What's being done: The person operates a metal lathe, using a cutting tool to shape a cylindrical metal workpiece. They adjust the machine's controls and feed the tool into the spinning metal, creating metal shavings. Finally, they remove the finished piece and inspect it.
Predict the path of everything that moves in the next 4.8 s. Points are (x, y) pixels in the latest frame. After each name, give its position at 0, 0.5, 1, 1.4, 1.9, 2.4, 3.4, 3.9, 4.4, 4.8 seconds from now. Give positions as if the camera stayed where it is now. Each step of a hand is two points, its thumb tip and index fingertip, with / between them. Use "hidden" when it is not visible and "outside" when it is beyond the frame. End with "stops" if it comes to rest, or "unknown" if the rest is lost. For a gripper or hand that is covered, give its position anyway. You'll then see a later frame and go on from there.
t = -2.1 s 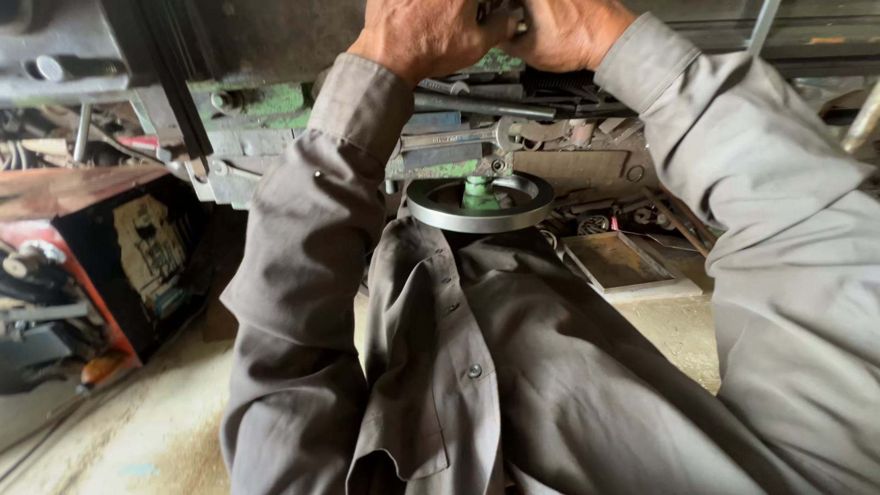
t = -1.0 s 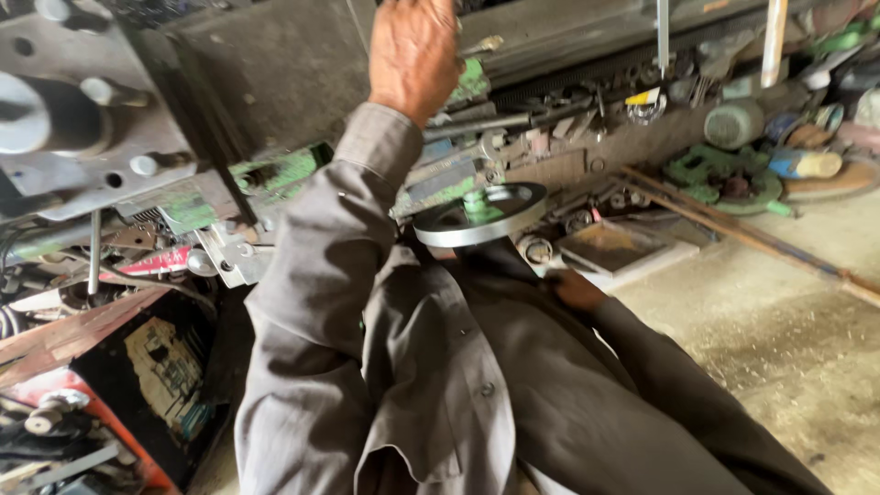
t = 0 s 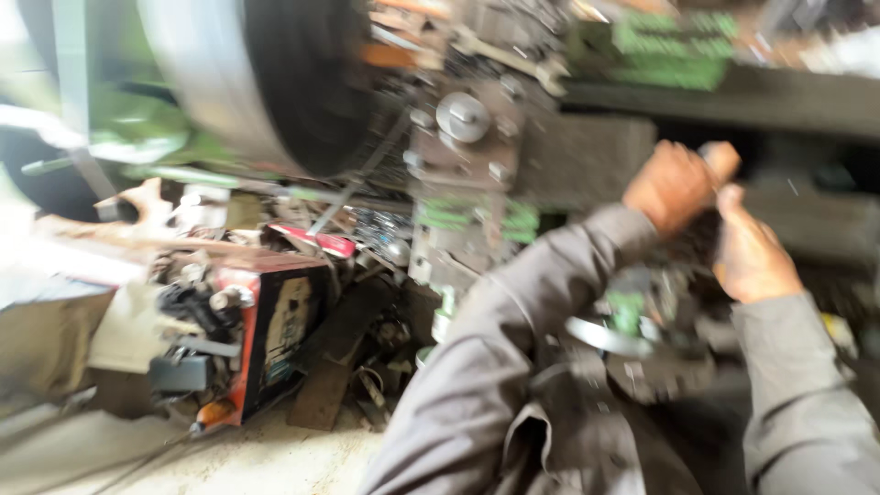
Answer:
left hand: (708, 176)/(715, 151) (734, 159)/(721, 149) (699, 197)/(707, 173) (527, 326)/(509, 322) (461, 376)/(427, 344) (452, 379)/(436, 351) (469, 380)/(434, 363) (473, 379)/(434, 364) (470, 386)/(432, 358) (508, 326)/(490, 321)
right hand: (743, 192)/(701, 198) (734, 147)/(692, 164) (728, 167)/(702, 176) (720, 175)/(709, 183) (710, 193)/(696, 183) (698, 201)/(697, 175) (694, 213)/(727, 168) (713, 207)/(711, 158) (719, 198)/(706, 154) (722, 200)/(701, 163)

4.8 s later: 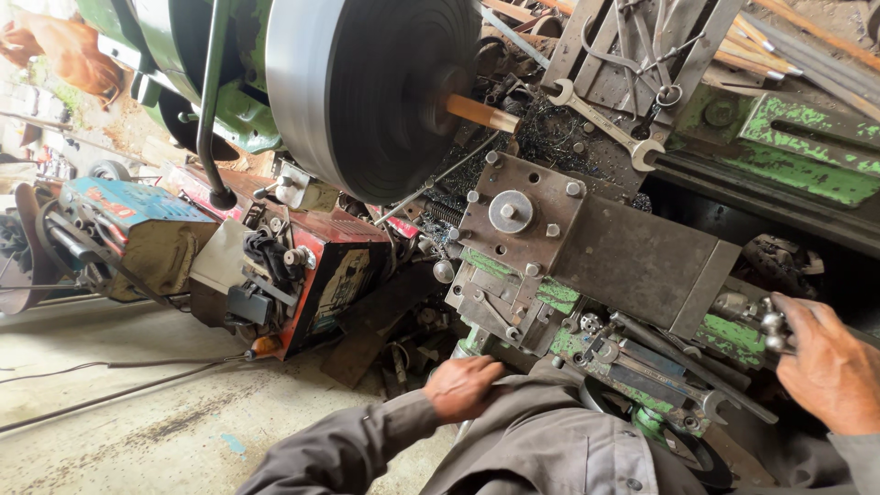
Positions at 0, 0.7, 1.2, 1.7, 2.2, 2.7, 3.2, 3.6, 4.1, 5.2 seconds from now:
chrome ball crank handle: (773, 323) (768, 323) hidden hidden hidden hidden hidden hidden (819, 297) hidden
left hand: (507, 390)/(494, 378) (693, 415)/(727, 383) (748, 371)/(792, 335) (762, 359)/(795, 315) (777, 349)/(795, 299) (800, 345)/(817, 291) (789, 332)/(820, 290) (786, 333)/(809, 286) (786, 329)/(806, 281) (808, 335)/(810, 307)
right hand: (795, 346)/(785, 296) (796, 345)/(776, 301) (775, 342)/(770, 307) (787, 333)/(772, 307) (786, 338)/(766, 322) (797, 341)/(778, 328) (799, 341)/(775, 325) (802, 341)/(776, 321) (797, 314)/(794, 274) (777, 327)/(832, 300)

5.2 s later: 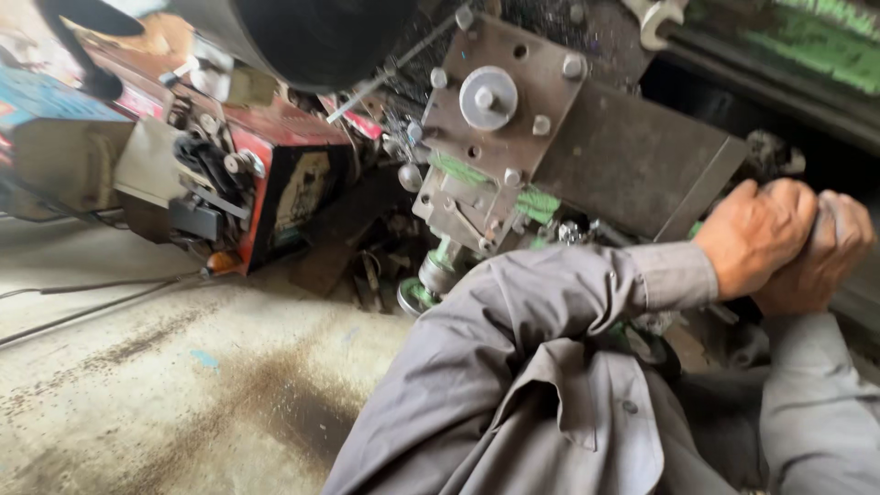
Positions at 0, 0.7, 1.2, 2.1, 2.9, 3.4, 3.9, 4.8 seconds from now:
chrome ball crank handle: hidden hidden hidden (755, 209) hidden hidden hidden (775, 238)
left hand: (782, 236)/(792, 207) (805, 240)/(802, 209) (793, 232)/(808, 175) (727, 275)/(774, 237) (746, 262)/(791, 222) (754, 254)/(804, 210) (763, 248)/(807, 200) (763, 230)/(803, 177)
right hand: (755, 228)/(820, 200) (755, 242)/(804, 220) (762, 222)/(801, 208) (748, 221)/(767, 211) (744, 224)/(764, 225) (755, 225)/(762, 218) (762, 225)/(763, 215) (776, 228)/(759, 219)

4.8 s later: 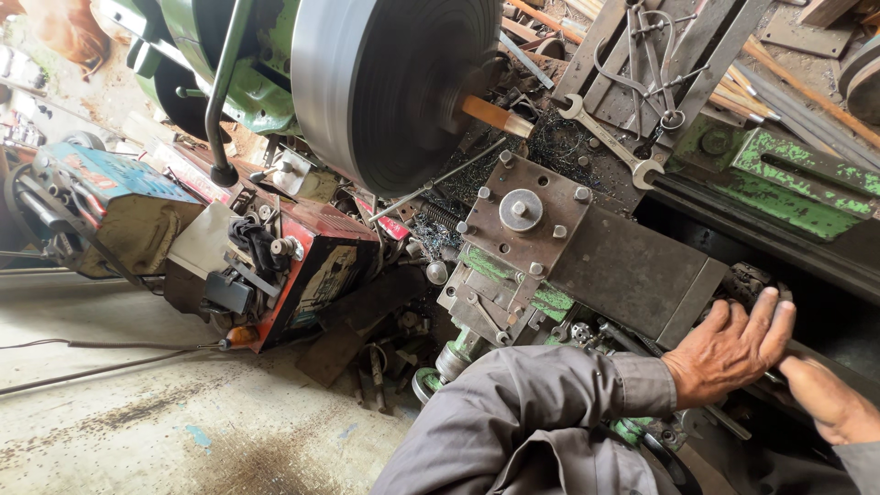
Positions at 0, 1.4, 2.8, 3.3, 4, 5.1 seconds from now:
left hand: (760, 347)/(784, 301) (756, 361)/(755, 320) (753, 377)/(781, 328) (749, 377)/(781, 336) (764, 354)/(794, 327) (767, 341)/(791, 303)
right hand: (778, 354)/(760, 345) (751, 367)/(773, 341) (791, 365)/(775, 328) (795, 366)/(771, 326) (781, 361)/(775, 351) (778, 356)/(775, 345)

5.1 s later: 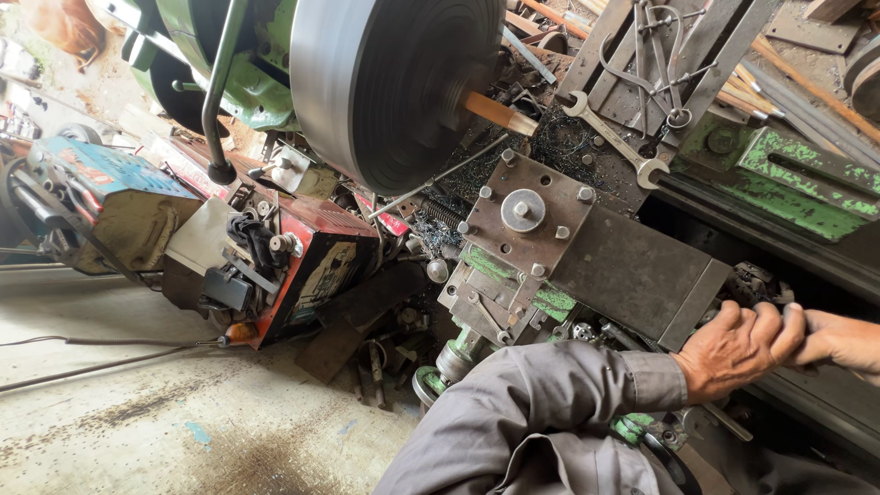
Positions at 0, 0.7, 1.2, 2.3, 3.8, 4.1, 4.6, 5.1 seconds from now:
left hand: (769, 344)/(794, 306) (766, 346)/(778, 307) (759, 354)/(774, 312) (761, 370)/(764, 347) (753, 366)/(793, 318) (755, 368)/(790, 327) (765, 353)/(793, 310) (765, 340)/(785, 305)
right hand: (779, 358)/(776, 347) (781, 345)/(759, 331) (781, 333)/(806, 314) (725, 346)/(787, 322) (754, 343)/(761, 353) (749, 350)/(763, 334) (774, 345)/(762, 333) (776, 346)/(755, 336)

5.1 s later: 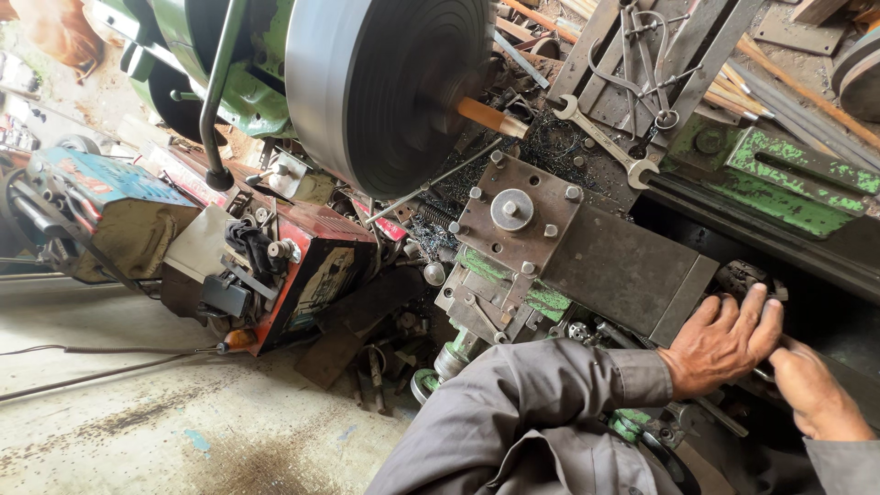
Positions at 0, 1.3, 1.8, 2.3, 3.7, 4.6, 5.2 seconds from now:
chrome ball crank handle: hidden (772, 366) (774, 358) (782, 348) hidden hidden hidden
left hand: (756, 337)/(773, 301) (749, 373)/(747, 356) (753, 360)/(750, 337) (746, 371)/(781, 322) (758, 342)/(779, 302) (749, 351)/(760, 306) (742, 372)/(751, 334)
right hand: (769, 343)/(749, 333) (760, 371)/(769, 330) (767, 370)/(769, 334) (787, 361)/(769, 337) (765, 353)/(762, 344) (771, 331)/(746, 306) (720, 346)/(779, 324)

